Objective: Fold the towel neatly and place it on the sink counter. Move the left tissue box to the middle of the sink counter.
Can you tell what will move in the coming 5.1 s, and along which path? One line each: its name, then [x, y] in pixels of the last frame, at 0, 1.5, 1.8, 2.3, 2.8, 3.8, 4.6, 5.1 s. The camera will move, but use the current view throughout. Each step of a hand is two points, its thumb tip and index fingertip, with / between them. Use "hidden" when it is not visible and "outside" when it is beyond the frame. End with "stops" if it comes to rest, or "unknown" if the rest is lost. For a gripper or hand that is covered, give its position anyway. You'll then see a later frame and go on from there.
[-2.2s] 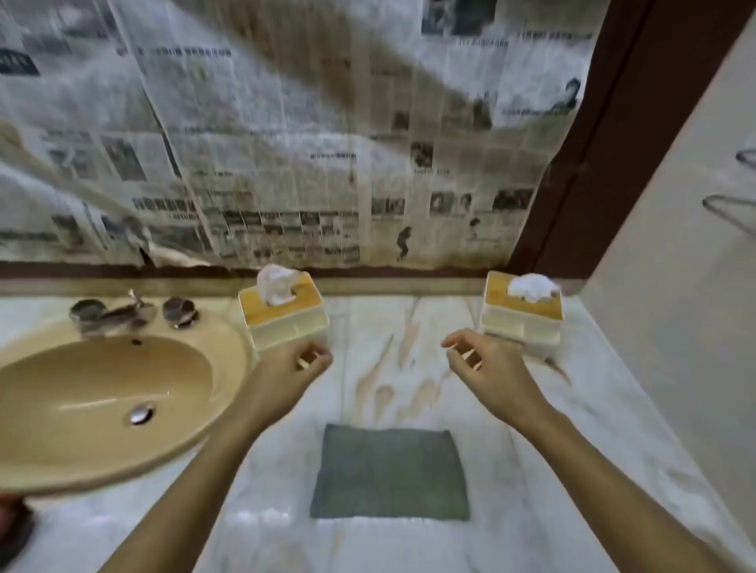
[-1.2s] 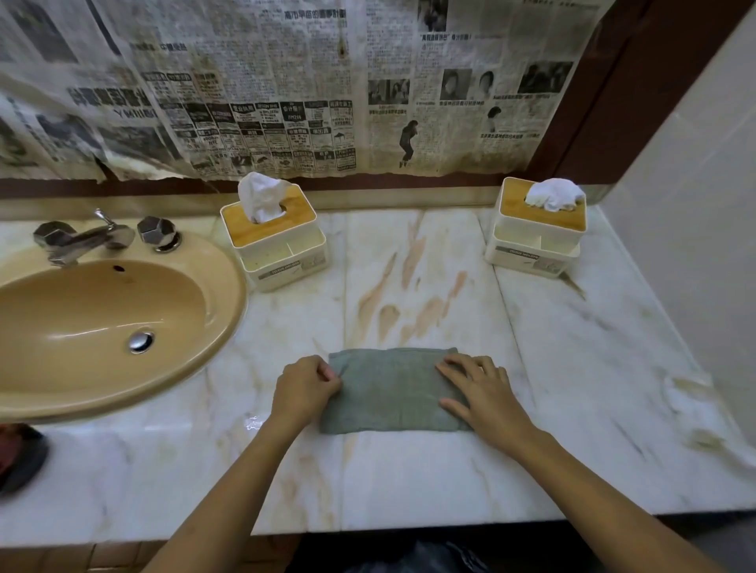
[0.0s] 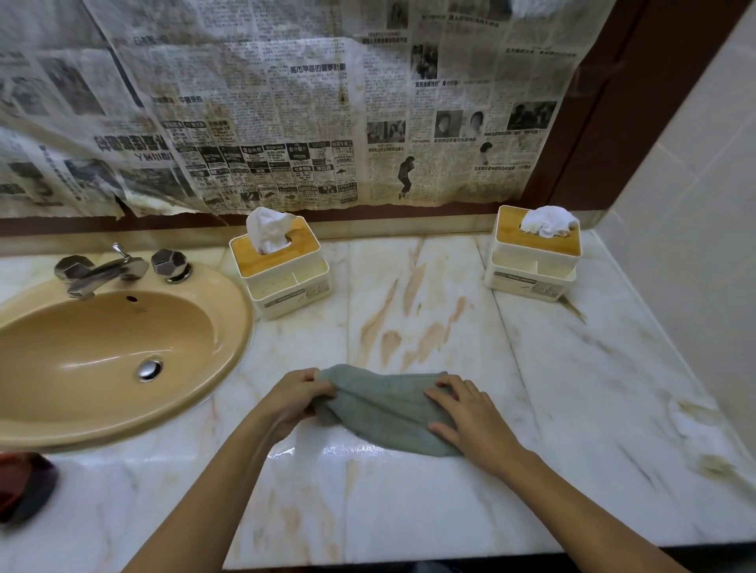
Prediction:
gray-green towel: [390, 410] [403, 419] [404, 430] stops
white tissue box with wooden lid: [281, 266] [281, 266] [281, 266] [281, 266] [281, 266] [331, 286] [376, 322] [378, 321]
left hand: [337, 394]/[334, 392] [376, 450]/[372, 386] [379, 438]/[372, 397] [258, 285]/[263, 287] [228, 252]/[234, 258] [277, 278]/[283, 274] [321, 309]/[325, 302] [368, 317]/[372, 310]
right hand: [428, 422]/[425, 387] [424, 440]/[417, 396] [421, 440]/[418, 404] [367, 285]/[362, 285] [317, 233]/[319, 239] [367, 258]/[364, 271] [427, 307]/[415, 295] [425, 398]/[430, 405]

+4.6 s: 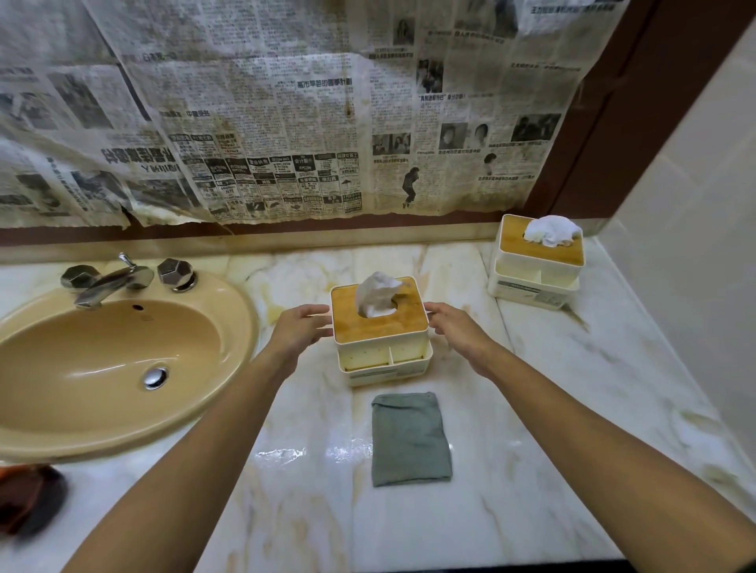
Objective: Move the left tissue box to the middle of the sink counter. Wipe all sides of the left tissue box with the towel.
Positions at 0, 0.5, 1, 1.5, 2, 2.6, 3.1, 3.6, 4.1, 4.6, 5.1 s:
gray-green towel: [410, 438] [410, 438] [406, 440] [421, 429] [422, 422] [421, 328] [417, 305] [425, 320] [436, 345] [423, 384] [428, 382]
white tissue box with wooden lid: [382, 332] [384, 333] [383, 331] [368, 331] [366, 332] [375, 325] [379, 329] [373, 323] [363, 341] [363, 349] [360, 354]
left hand: [327, 320]/[331, 312] [374, 329]/[379, 322] [392, 335]/[393, 309] [359, 336]/[386, 317] [397, 318]/[383, 327] [375, 293]/[381, 310] [383, 303]/[385, 319] [385, 306]/[382, 314] [380, 310]/[351, 309] [378, 347]/[352, 347] [351, 282]/[352, 287]
right hand: [432, 318]/[420, 306] [431, 409]/[435, 416] [420, 444]/[418, 430] [444, 416]/[435, 408] [440, 412]/[435, 410] [428, 331]/[425, 323] [430, 299]/[423, 274] [433, 319]/[430, 298] [443, 335]/[436, 327] [426, 370]/[419, 365] [425, 366]/[421, 364]

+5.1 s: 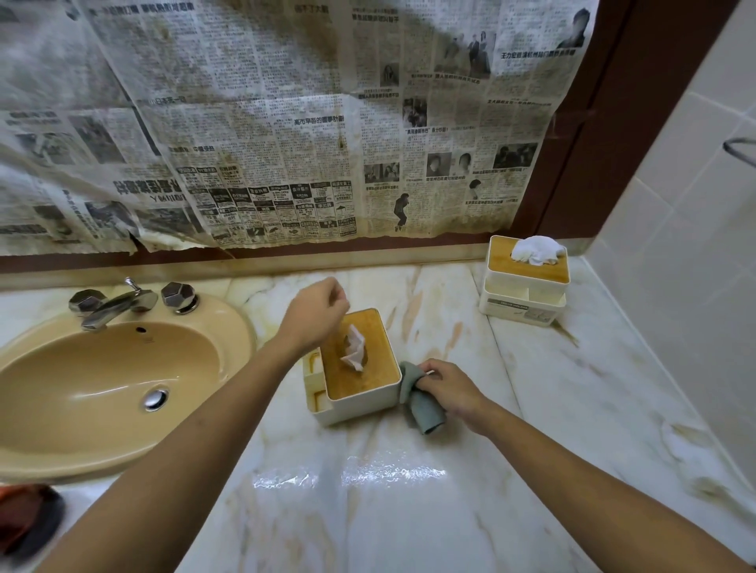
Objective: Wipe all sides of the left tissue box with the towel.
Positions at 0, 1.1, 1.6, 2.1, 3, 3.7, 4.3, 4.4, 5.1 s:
gray-green towel: [421, 398] [408, 403] [391, 352] [378, 391] [422, 369] [414, 384] [414, 388] stops
white tissue box with wooden lid: [353, 370] [340, 366] [361, 362] [356, 361] [352, 354] [348, 374] stops
left hand: [344, 301]/[345, 305] [353, 337]/[342, 346] [369, 333]/[364, 356] [362, 330]/[357, 338] [354, 323]/[353, 338] [351, 369]/[342, 376] [341, 352]/[340, 351] [344, 348]/[341, 350] [368, 338]/[358, 347]
right hand: [417, 381]/[413, 380] [412, 389]/[406, 383] [398, 340]/[390, 322] [390, 389]/[373, 378] [431, 357]/[419, 350] [418, 366]/[412, 362] [418, 368]/[410, 365] [417, 368]/[411, 365] [413, 372]/[406, 370]

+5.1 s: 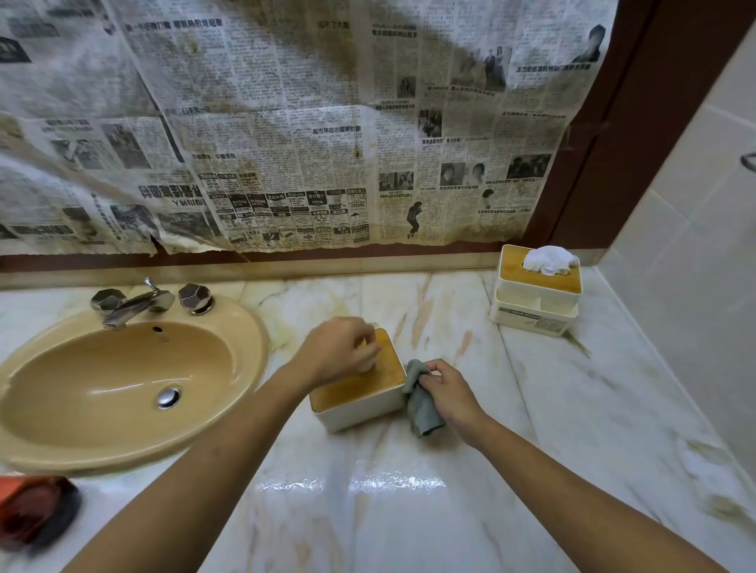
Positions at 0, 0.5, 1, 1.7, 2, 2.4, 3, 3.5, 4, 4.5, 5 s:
gray-green towel: [421, 398] [404, 418] [425, 415] [411, 342] [379, 375] [425, 339] [438, 362] [436, 377] stops
white tissue box with wooden lid: [357, 380] [342, 378] [338, 375] [372, 372] [369, 362] [374, 365] [375, 365] [354, 373] stops
left hand: [379, 343]/[369, 352] [368, 333]/[355, 343] [367, 359]/[350, 373] [366, 352]/[355, 363] [363, 342]/[353, 354] [370, 343]/[356, 351] [368, 356]/[362, 365] [345, 378]/[340, 381] [342, 358]/[332, 359] [341, 340]/[339, 340] [355, 346]/[333, 335]
right hand: [423, 378]/[416, 376] [401, 395]/[396, 395] [425, 393]/[419, 392] [416, 326]/[413, 315] [394, 378]/[380, 363] [431, 338]/[428, 330] [448, 341]/[447, 336] [443, 358]/[439, 351] [438, 362]/[432, 354] stops

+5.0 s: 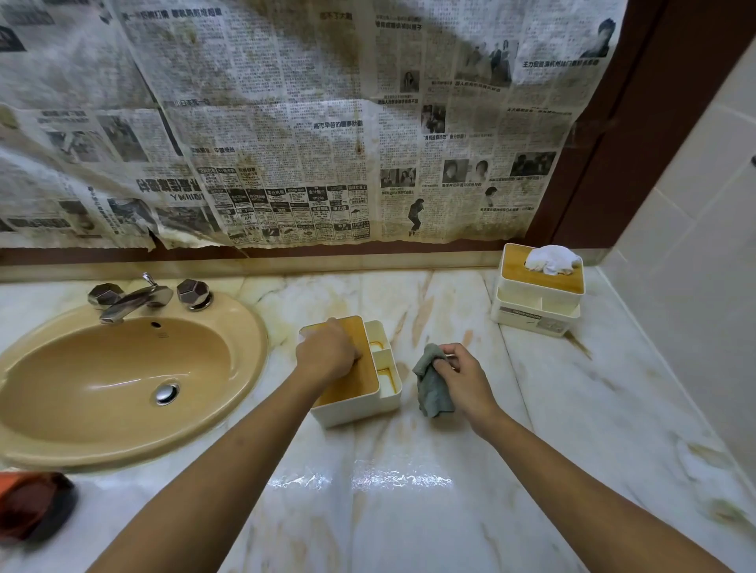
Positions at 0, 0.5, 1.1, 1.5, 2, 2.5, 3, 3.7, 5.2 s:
gray-green towel: [432, 382] [431, 394] [411, 372] [415, 339] [393, 384] [380, 375] [437, 353] [430, 394] [384, 362]
white tissue box with wooden lid: [350, 373] [352, 373] [356, 345] [365, 352] [367, 347] [366, 347] [365, 351] [363, 349] [359, 343]
left hand: [355, 344]/[332, 333] [347, 359]/[346, 353] [348, 313]/[343, 316] [360, 322]/[359, 322] [357, 324]/[357, 324] [358, 320]/[357, 320] [363, 333]/[361, 328] [366, 332]/[377, 330] [365, 328]/[358, 326]
right hand: [438, 360]/[432, 353] [436, 372]/[432, 366] [417, 363]/[409, 352] [419, 327]/[413, 316] [400, 376]/[389, 361] [393, 379]/[381, 366] [442, 332]/[437, 324] [435, 371]/[427, 369] [420, 324]/[410, 337]

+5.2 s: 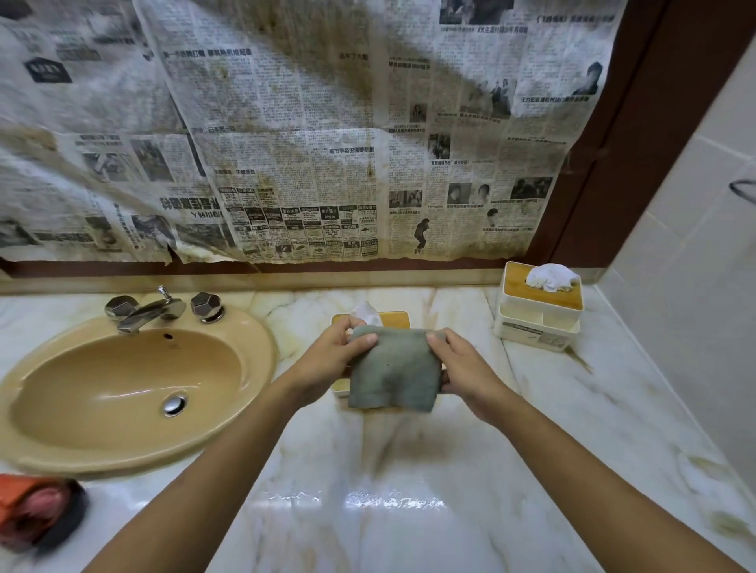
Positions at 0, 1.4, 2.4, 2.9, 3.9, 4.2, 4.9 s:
gray-green towel: [395, 370] [395, 374] [386, 409] [353, 362] [343, 377] [342, 383] [354, 377]
left hand: [377, 337]/[370, 336] [365, 356]/[367, 350] [356, 405]/[364, 395] [321, 342]/[334, 325] [332, 351]/[335, 321] stops
right hand: [428, 334]/[419, 346] [442, 373]/[435, 373] [400, 411]/[401, 406] [366, 361]/[355, 349] [356, 379]/[347, 372] [356, 385]/[349, 380] [358, 378]/[357, 372]

